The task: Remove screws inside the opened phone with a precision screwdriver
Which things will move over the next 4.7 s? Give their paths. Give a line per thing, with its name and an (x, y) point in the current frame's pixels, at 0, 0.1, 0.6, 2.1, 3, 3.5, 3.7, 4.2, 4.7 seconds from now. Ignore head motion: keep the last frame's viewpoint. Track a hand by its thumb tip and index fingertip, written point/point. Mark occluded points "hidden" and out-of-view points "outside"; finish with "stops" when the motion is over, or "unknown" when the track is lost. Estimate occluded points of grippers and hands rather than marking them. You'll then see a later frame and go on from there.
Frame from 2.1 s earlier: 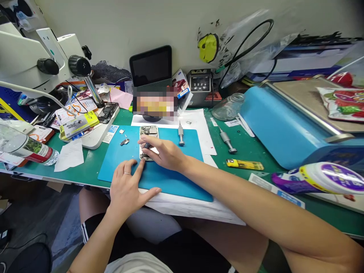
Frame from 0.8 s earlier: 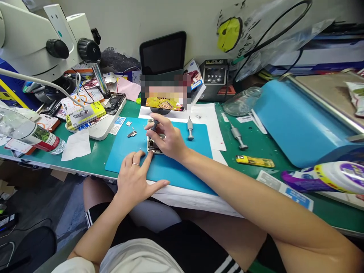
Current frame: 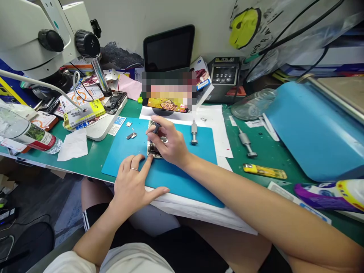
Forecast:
right hand: (151, 136)/(150, 120) (150, 136)/(149, 121) (151, 136)/(150, 121) (150, 140)/(149, 126) (150, 141)/(146, 128) (149, 142)/(146, 128) (148, 144)/(146, 129) (150, 142)/(146, 129) (148, 142)/(144, 127)

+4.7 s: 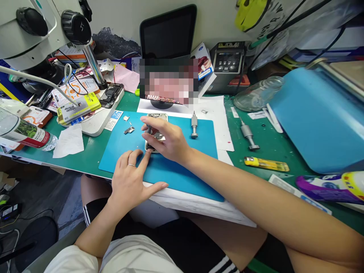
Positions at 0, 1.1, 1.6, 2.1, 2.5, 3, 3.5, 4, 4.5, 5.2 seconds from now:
dark gray precision screwdriver: (150, 130) (150, 129) (151, 129) (151, 127) (150, 127) (150, 128) (150, 127) (150, 127) (151, 126) (155, 124)
right hand: (144, 136)/(139, 121) (146, 135)/(142, 121) (149, 132)/(142, 120) (150, 131)/(144, 116) (148, 134)/(142, 116) (147, 134)/(143, 116) (148, 133)/(143, 115) (146, 135)/(143, 116) (146, 133)/(143, 115) (149, 132)/(150, 111)

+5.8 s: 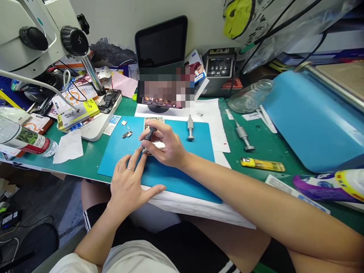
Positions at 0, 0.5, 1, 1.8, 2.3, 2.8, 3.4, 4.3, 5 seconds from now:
dark gray precision screwdriver: (150, 135) (150, 136) (155, 132) (153, 131) (152, 130) (151, 119) (138, 114) (169, 122) (167, 118)
left hand: (164, 184)/(145, 153) (163, 184)/(144, 152) (162, 185)/(144, 152) (144, 166)/(134, 145) (143, 171)/(136, 149) (157, 203)/(178, 184) (159, 193)/(176, 184) stops
right hand: (144, 144)/(144, 124) (144, 145)/(144, 125) (146, 141)/(149, 120) (146, 139)/(146, 120) (147, 139)/(147, 118) (144, 136)/(147, 112) (145, 139)/(142, 118) (176, 128)/(169, 130) (182, 119)/(185, 115)

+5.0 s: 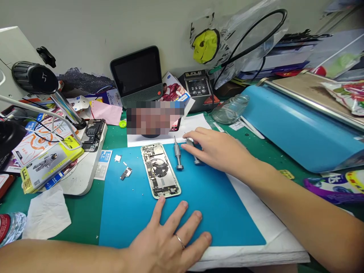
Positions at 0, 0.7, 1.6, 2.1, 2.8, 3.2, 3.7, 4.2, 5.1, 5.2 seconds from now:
silver-gray precision screwdriver: (194, 149) (201, 160) (225, 180) (207, 157) (206, 139) (205, 135) (199, 135) (201, 136) stops
right hand: (184, 145)/(184, 139) (203, 156)/(186, 155) (199, 170)/(192, 158) (189, 163)/(201, 143) (194, 149)/(212, 127) (197, 133)/(186, 126) (192, 132)/(180, 118) (192, 131)/(180, 116) (191, 129)/(197, 116) (189, 130)/(197, 117)

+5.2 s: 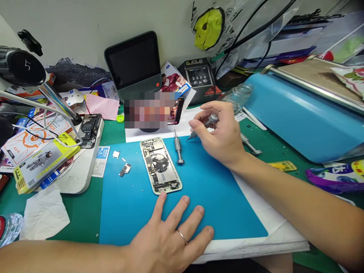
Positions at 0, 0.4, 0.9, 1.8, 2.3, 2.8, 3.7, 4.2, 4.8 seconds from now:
silver-gray precision screwdriver: (204, 127) (201, 124) (199, 123) (199, 124) (204, 155) (175, 190) (177, 167) (189, 158) (185, 166)
left hand: (197, 252)/(212, 229) (198, 252)/(212, 229) (197, 254)/(213, 229) (198, 252)/(213, 229) (194, 248)/(212, 232) (195, 247)/(211, 232) outside/(216, 241) (164, 179)/(153, 168) (167, 183)/(160, 171)
right hand: (189, 123)/(197, 109) (193, 126)/(190, 112) (187, 129)/(190, 111) (191, 131)/(192, 111) (186, 157)/(207, 162) (167, 195)/(182, 202) (171, 174)/(183, 172) (181, 161)/(196, 154) (178, 170)/(191, 164)

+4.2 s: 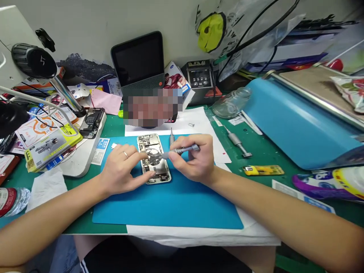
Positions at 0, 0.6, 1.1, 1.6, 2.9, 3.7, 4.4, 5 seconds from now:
silver-gray precision screwdriver: (176, 152) (172, 158) (173, 159) (175, 155) stops
left hand: (153, 169)/(146, 159) (156, 173)/(152, 163) (155, 172)/(152, 165) stops
right hand: (169, 154)/(182, 148) (166, 162)/(175, 156) (167, 163)/(176, 155) (167, 160)/(178, 152) stops

